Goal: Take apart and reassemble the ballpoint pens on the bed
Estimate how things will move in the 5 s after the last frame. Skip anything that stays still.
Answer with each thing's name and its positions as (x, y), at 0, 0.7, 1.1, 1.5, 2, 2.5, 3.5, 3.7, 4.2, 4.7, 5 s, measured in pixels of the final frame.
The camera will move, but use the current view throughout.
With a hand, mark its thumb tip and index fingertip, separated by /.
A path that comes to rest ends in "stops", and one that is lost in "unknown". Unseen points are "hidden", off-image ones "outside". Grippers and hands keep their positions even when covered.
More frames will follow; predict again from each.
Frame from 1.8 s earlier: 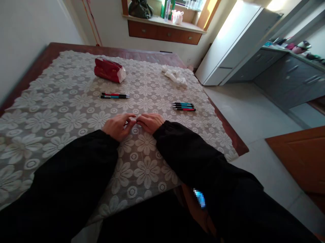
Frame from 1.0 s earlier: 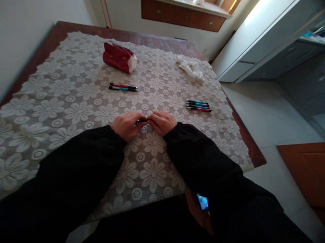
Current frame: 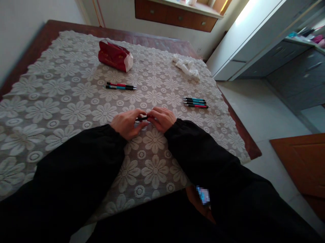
red ballpoint pen barrel: (150, 118) hidden hidden hidden hidden hidden hidden hidden hidden hidden (169, 115)
black pen grip section: (143, 119) (141, 118) (142, 116) (142, 114) (141, 115) (140, 116) (141, 115) (140, 117) (137, 112) (142, 118) (141, 119)
thin white ink refill: hidden hidden hidden hidden hidden hidden hidden hidden (147, 116) (152, 120) (156, 120)
left hand: (146, 122)/(145, 116) (145, 119)/(143, 117) (142, 117)/(143, 114) (142, 118)/(145, 113) (144, 118)/(143, 114) (144, 118)/(143, 115) (142, 115)/(143, 113) (144, 119)/(142, 114) (139, 115)/(140, 111) (145, 122)/(145, 122) (145, 121)/(145, 122)
right hand: (147, 118)/(147, 118) (147, 118)/(145, 117) (147, 117)/(147, 117) (149, 115)/(146, 115) (148, 116)/(145, 114) (148, 117)/(145, 116) (148, 116)/(144, 115) (148, 117)/(146, 116) (149, 120)/(148, 120) (158, 118)/(156, 118) (165, 117)/(167, 116)

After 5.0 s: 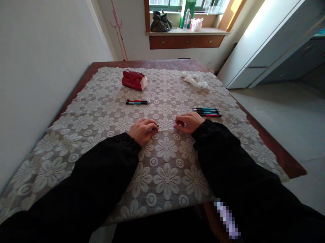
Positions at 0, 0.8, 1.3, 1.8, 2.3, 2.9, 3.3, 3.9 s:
red ballpoint pen barrel: (180, 124) (177, 124) (175, 124) hidden hidden hidden (177, 124) (173, 124)
thin white ink refill: (167, 129) (166, 131) (168, 136) stops
left hand: (157, 131)/(158, 131) (157, 133)/(156, 133) (158, 134)/(157, 135) (159, 132)/(157, 132) (158, 134)/(158, 133) (151, 134)/(156, 127) (153, 127)/(156, 127) (151, 122)/(155, 124)
right hand: (175, 126)/(178, 126) (173, 126)/(169, 129) (175, 123)/(172, 123) (173, 132)/(173, 132) (174, 135)/(174, 134) (170, 130)/(171, 131) (176, 126)/(176, 125) (177, 123)/(169, 126)

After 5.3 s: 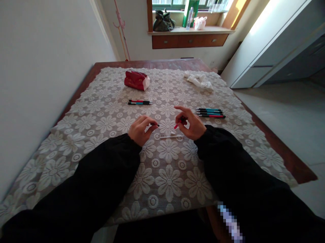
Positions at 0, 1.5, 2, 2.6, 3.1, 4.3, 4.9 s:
red ballpoint pen barrel: (178, 124) hidden (173, 121) stops
black pen grip section: (155, 126) (158, 129) (156, 130) (157, 130) (158, 130) (158, 128) (164, 124)
thin white ink refill: (171, 136) (167, 135) (166, 129) (168, 130) (168, 130) (168, 128) hidden
left hand: (157, 125)/(156, 125) (161, 134)/(160, 134) (159, 130)/(159, 124) (161, 131)/(161, 129) (161, 132)/(162, 130) (161, 130)/(162, 126) (165, 128)/(168, 125)
right hand: (179, 124)/(173, 108) (171, 133)/(171, 134) (171, 129)/(170, 129) (171, 127)/(171, 128) (172, 127)/(170, 129) (169, 127)/(171, 124) (167, 127)/(168, 127)

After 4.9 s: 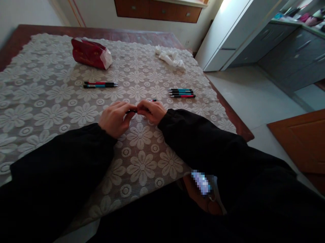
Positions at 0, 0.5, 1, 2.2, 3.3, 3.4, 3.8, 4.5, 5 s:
red ballpoint pen barrel: (144, 106) (142, 107) (142, 106) (143, 106) (145, 104) (145, 104) (149, 101) (143, 107) (145, 109)
left hand: (133, 114)/(138, 111) (131, 113)/(136, 111) (126, 112)/(131, 109) (127, 118)/(142, 112) (124, 118)/(142, 109) (123, 118)/(142, 108) stops
right hand: (136, 113)/(138, 113) (134, 115)/(138, 110) (147, 115)/(141, 113) (142, 110)/(144, 111) (150, 99)/(143, 97) (152, 101)/(141, 97) (148, 102)/(146, 103) (142, 108)/(140, 109) (143, 110)/(141, 109)

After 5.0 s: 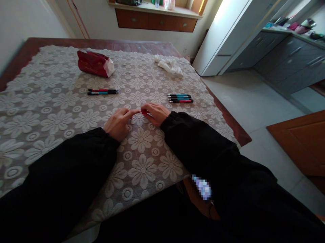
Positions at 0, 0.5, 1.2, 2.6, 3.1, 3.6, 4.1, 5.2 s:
left hand: (126, 120)/(140, 112) (130, 119)/(141, 111) (137, 118)/(138, 114) (137, 118)/(138, 116) (137, 117)/(137, 116) (138, 118)/(138, 116) (133, 113)/(129, 121) (126, 109)/(121, 122)
right hand: (144, 114)/(142, 113) (143, 114)/(142, 115) (141, 117)/(141, 115) (140, 117)/(143, 116) (140, 119)/(142, 115) (140, 117)/(144, 117) (147, 113)/(147, 111) (153, 107)/(156, 108)

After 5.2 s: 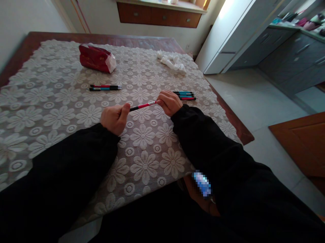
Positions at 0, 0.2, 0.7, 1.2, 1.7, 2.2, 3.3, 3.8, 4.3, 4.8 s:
red ballpoint pen barrel: (146, 105) (145, 104) (142, 107) (141, 108) (141, 107) (139, 109) (144, 111) (165, 104) (185, 99) (183, 99)
black pen grip section: (134, 109) (130, 106) (127, 108) (126, 108) (125, 107) (123, 108) (132, 110) (158, 106) (178, 101) (176, 100)
left hand: (128, 105)/(123, 118) (120, 99)/(120, 116) (119, 99)/(117, 116) (118, 100)/(116, 116) (117, 99)/(116, 115) (116, 98)/(112, 115) (127, 102)/(121, 117) (138, 112)/(136, 116) stops
right hand: (156, 103)/(158, 105) (155, 103)/(157, 106) (151, 111)/(152, 107) (150, 112)/(154, 109) (149, 113)/(150, 109) (149, 112)/(150, 114) (149, 110)/(147, 107) (164, 106)/(162, 106) (184, 101)/(181, 99) (182, 101)/(180, 100)

